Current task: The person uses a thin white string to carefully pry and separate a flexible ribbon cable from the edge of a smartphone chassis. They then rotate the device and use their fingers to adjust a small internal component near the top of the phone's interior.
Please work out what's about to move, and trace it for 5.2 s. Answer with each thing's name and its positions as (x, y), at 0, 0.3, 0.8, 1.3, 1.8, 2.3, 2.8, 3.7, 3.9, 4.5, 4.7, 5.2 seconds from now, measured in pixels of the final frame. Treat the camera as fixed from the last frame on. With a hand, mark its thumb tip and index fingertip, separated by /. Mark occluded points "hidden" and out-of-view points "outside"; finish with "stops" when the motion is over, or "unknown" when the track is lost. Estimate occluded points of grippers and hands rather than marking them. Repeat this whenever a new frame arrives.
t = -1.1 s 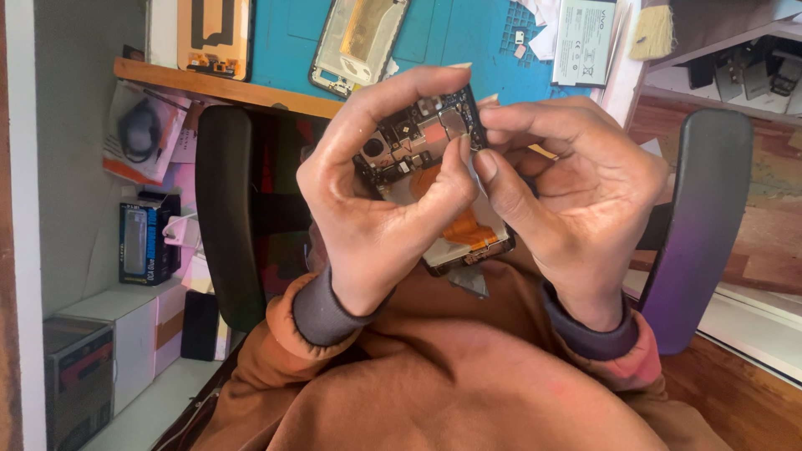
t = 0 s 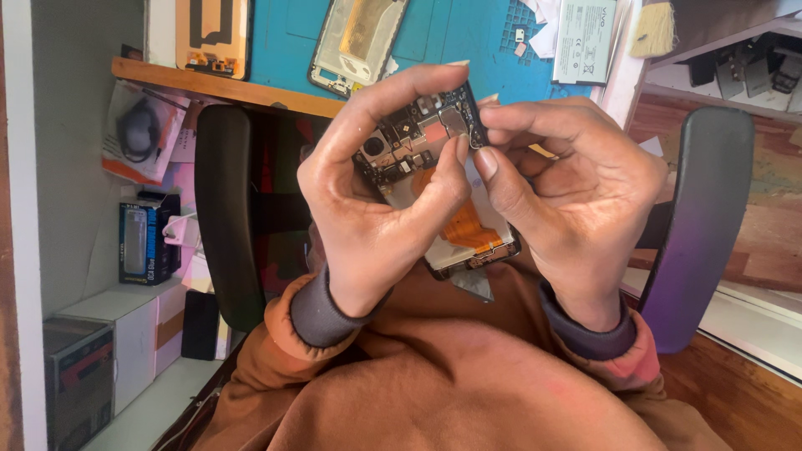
left hand: (459, 145)/(439, 90) (459, 147)/(440, 91) (462, 154)/(460, 106) (449, 158)/(466, 111) (446, 151)/(450, 95) (440, 140)/(429, 65) (445, 139)/(421, 73) (450, 141)/(428, 81) (446, 140)/(428, 84) (458, 153)/(434, 102) (450, 145)/(426, 98) (438, 146)/(421, 75)
right hand: (484, 153)/(500, 115) (492, 151)/(504, 113) (480, 145)/(502, 118) (483, 152)/(505, 118) (478, 149)/(495, 124) (470, 172)/(478, 105) (461, 149)/(470, 107) (470, 147)/(477, 125) (468, 150)/(475, 111) (466, 151)/(475, 133) (465, 148)/(465, 123) (474, 141)/(478, 119)

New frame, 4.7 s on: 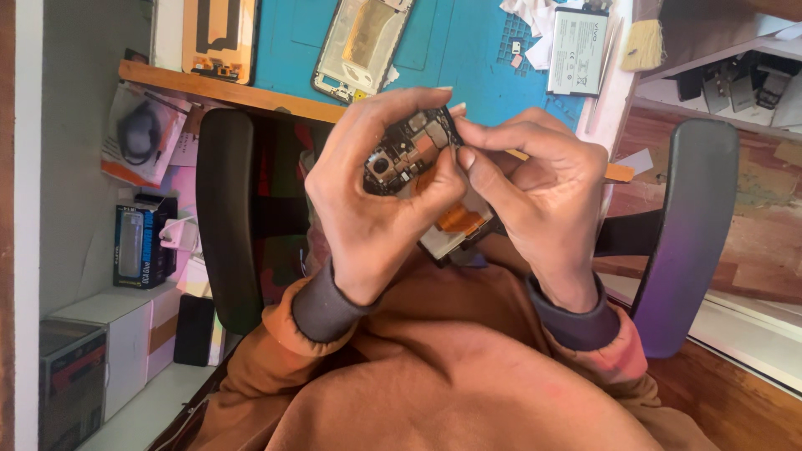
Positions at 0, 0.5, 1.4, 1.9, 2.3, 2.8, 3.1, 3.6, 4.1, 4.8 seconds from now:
opened smartphone chassis: (430, 179) (438, 173) (437, 186) (422, 169) (410, 153) (407, 151) (414, 164) (417, 172) (425, 182) (424, 185)
left hand: (453, 149)/(430, 103) (441, 149)/(427, 80) (458, 161)/(430, 101) (448, 141)/(414, 62) (437, 124)/(375, 45) (423, 112)/(378, 54) (435, 131)/(409, 59) (445, 146)/(394, 59) (459, 156)/(428, 98) (458, 158)/(434, 104)
right hand: (466, 152)/(467, 128) (475, 145)/(479, 124) (471, 154)/(473, 137) (473, 174)/(477, 120) (473, 186)/(464, 116) (471, 182)/(463, 131) (459, 170)/(467, 142) (440, 168)/(466, 157) (448, 166)/(476, 171) (447, 163)/(466, 169)

